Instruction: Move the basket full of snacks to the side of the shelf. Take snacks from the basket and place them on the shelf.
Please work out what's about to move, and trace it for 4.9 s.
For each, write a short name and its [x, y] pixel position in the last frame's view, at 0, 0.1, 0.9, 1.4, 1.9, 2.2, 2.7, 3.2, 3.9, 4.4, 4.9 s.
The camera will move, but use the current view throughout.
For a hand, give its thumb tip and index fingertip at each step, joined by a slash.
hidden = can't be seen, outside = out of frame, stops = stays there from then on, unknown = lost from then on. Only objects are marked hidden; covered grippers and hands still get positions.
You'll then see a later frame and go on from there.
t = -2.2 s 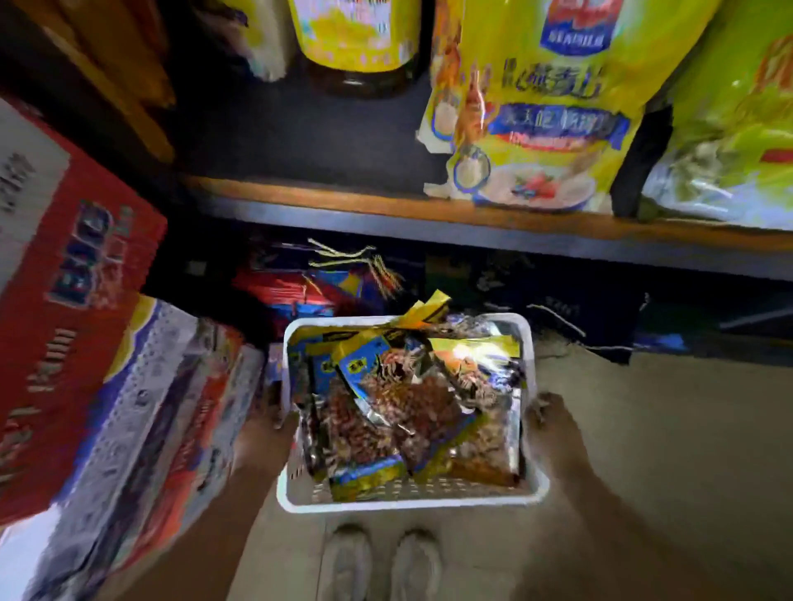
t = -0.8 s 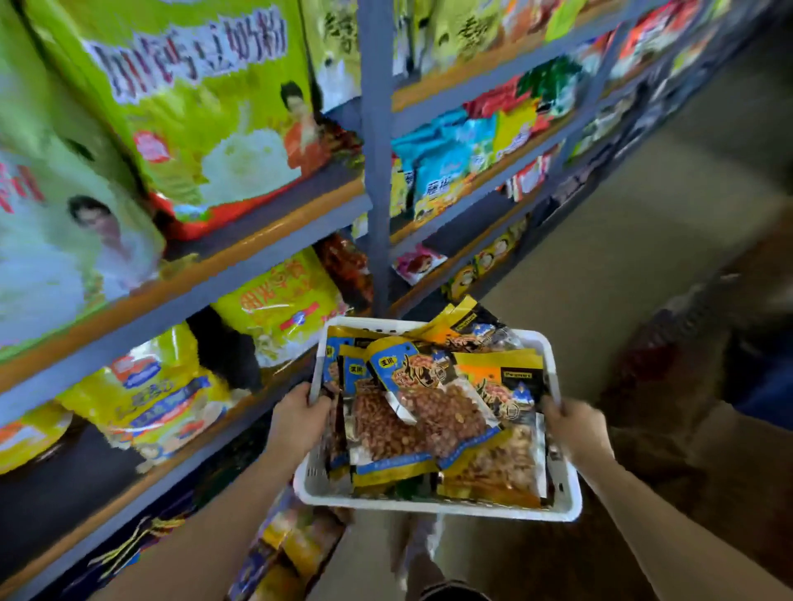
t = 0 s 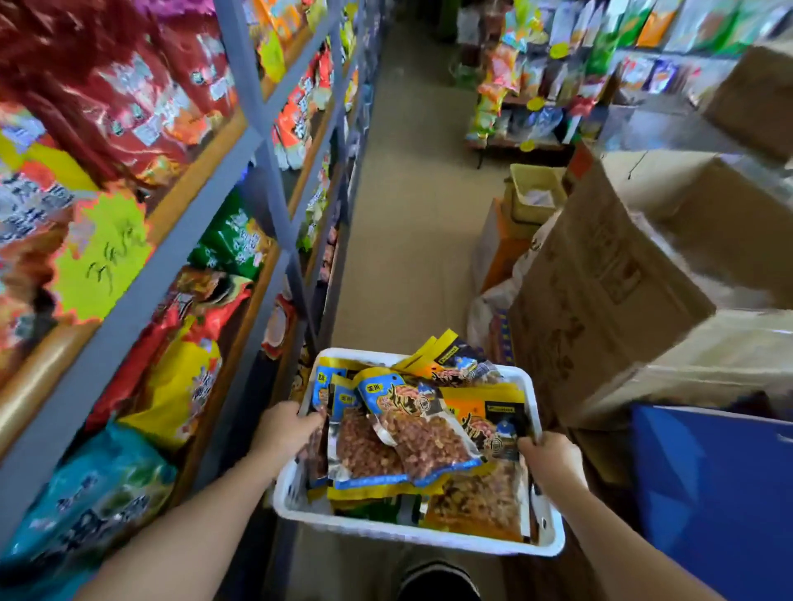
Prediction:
white plastic basket: [419, 452] [422, 399] [435, 141] [474, 94] [519, 64] [557, 58] [621, 67] [645, 113] [624, 172] stops
blue peanut bag: [418, 424] [418, 424] [418, 424] [418, 424] [418, 424] [418, 424] [418, 424] [418, 424] [418, 424] [612, 191] [626, 177]
blue peanut bags: [363, 444] [363, 444] [363, 444] [363, 444] [363, 444] [363, 444] [363, 444] [363, 444] [363, 444] [609, 177] [621, 160]
left hand: [320, 415]/[312, 431] [329, 373]/[324, 383] [387, 152]/[382, 152] [438, 101]/[433, 104] [493, 73]/[492, 69] [539, 65]/[536, 60] [600, 74]/[597, 73] [620, 117]/[616, 119] [602, 171]/[603, 171] [603, 184]/[599, 182] [610, 166]/[608, 166]
right hand: [524, 442]/[532, 464] [517, 401]/[524, 419] [482, 162]/[483, 163] [509, 117]/[508, 118] [546, 92]/[542, 92] [579, 90]/[574, 88] [641, 97]/[636, 100] [658, 140]/[653, 139] [633, 197]/[637, 203] [604, 185]/[618, 196] [622, 175]/[622, 178]

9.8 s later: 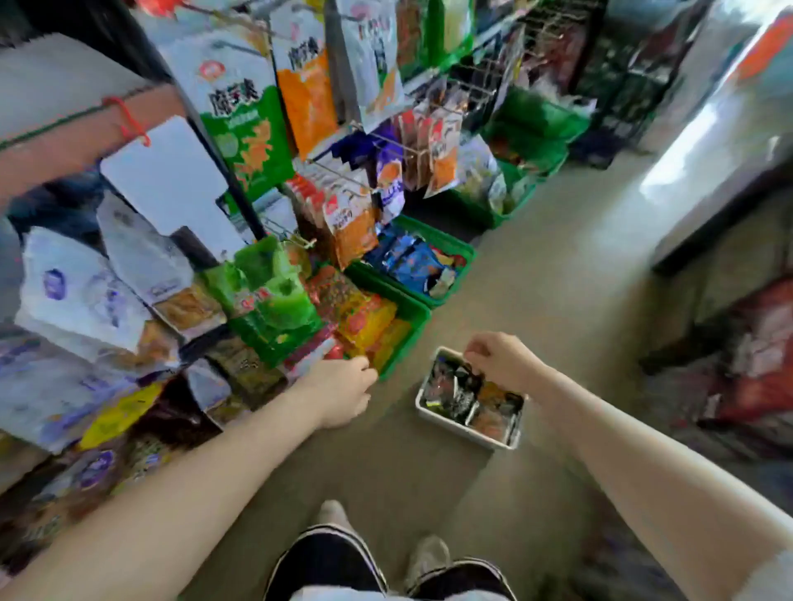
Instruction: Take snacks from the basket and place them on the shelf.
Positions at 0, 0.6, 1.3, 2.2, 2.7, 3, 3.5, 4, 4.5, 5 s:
blue peanut bags: hidden [465, 338] [446, 373] [462, 345] [458, 351] [439, 306] outside hidden outside outside
orange peanut bag: [496, 413] [496, 413] [490, 406] [504, 346] [505, 349] [474, 280] [122, 167] outside outside outside
left hand: [374, 386]/[371, 372] [461, 352]/[458, 355] [436, 356]/[436, 346] [458, 352]/[448, 356] [444, 371]/[442, 362] [426, 309]/[414, 330] outside unknown
right hand: [469, 355]/[469, 360] [532, 367]/[531, 372] [497, 371]/[500, 374] [525, 326]/[522, 332] [519, 330]/[520, 338] [485, 264]/[491, 272] [137, 45]/[160, 78] outside outside outside

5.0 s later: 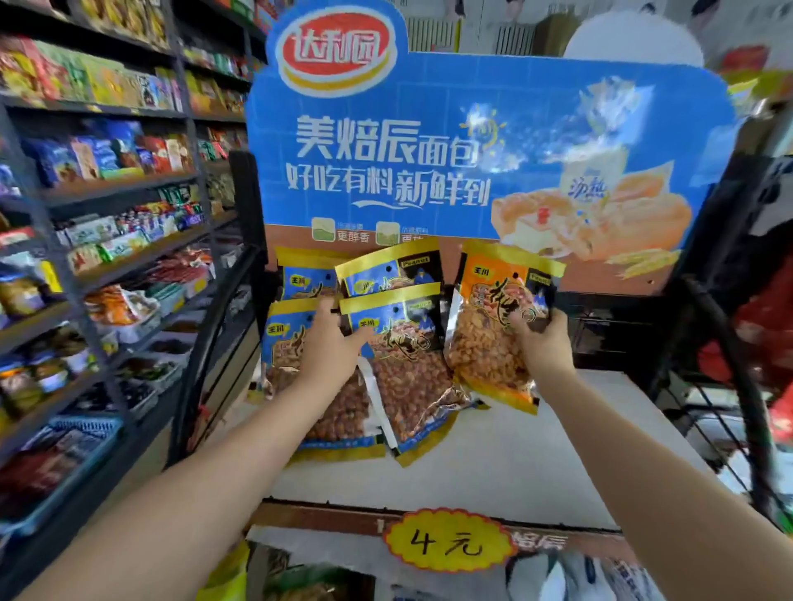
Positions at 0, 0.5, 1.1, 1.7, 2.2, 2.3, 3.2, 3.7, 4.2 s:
blue peanut bags: [406, 366] [327, 392] [325, 388] [323, 396] stops
orange peanut bag: [499, 325] [482, 317] [453, 317] [461, 309] stops
left hand: [373, 321]/[345, 302] [305, 299]/[296, 315] [305, 322]/[280, 304] [487, 563]/[470, 554] outside outside outside outside outside
right hand: [516, 308]/[543, 310] [518, 292]/[518, 302] [490, 289]/[514, 260] [666, 574]/[670, 559] outside outside outside outside outside

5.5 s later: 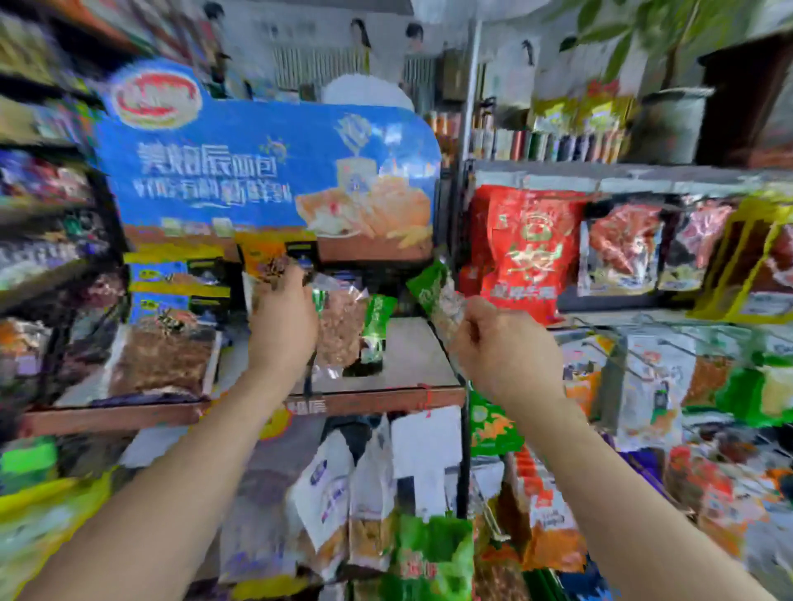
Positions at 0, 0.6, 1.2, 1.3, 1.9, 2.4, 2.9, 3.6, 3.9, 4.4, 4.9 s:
green and silver peanut pack: [347, 328] [292, 358] [311, 332] [318, 313] [325, 313] [334, 312] stops
green and silver peanut pack: [442, 304] [369, 384] [393, 287] [394, 278] [371, 288] [385, 321] stops
left hand: [299, 283]/[289, 271] [285, 338]/[271, 348] [326, 335]/[308, 331] [332, 321]/[314, 315] [322, 317]/[327, 320] [356, 389]/[353, 389] outside outside outside outside outside
right hand: [462, 317]/[469, 318] [352, 352]/[412, 345] [394, 266]/[409, 280] [397, 257]/[419, 270] [379, 269]/[408, 271] [416, 338]/[426, 343] outside outside outside outside outside

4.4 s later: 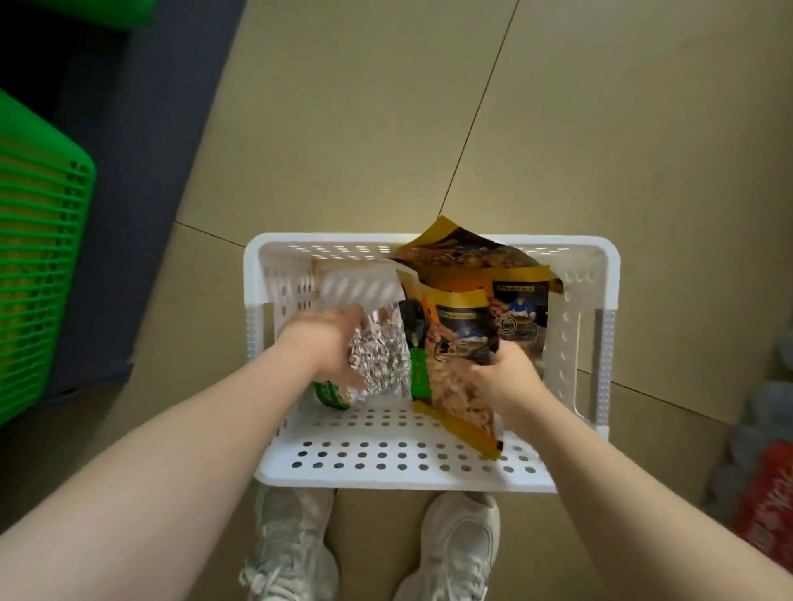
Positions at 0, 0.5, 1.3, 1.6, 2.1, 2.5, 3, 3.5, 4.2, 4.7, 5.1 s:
green and silver peanut pack: [372, 353] [376, 458] hidden hidden hidden hidden hidden hidden hidden hidden hidden
orange peanut bag: [461, 369] [680, 492] hidden hidden hidden hidden hidden hidden hidden hidden hidden
left hand: [367, 382]/[355, 318] [326, 531]/[316, 421] unknown
right hand: [457, 358]/[449, 357] outside/[723, 486] unknown

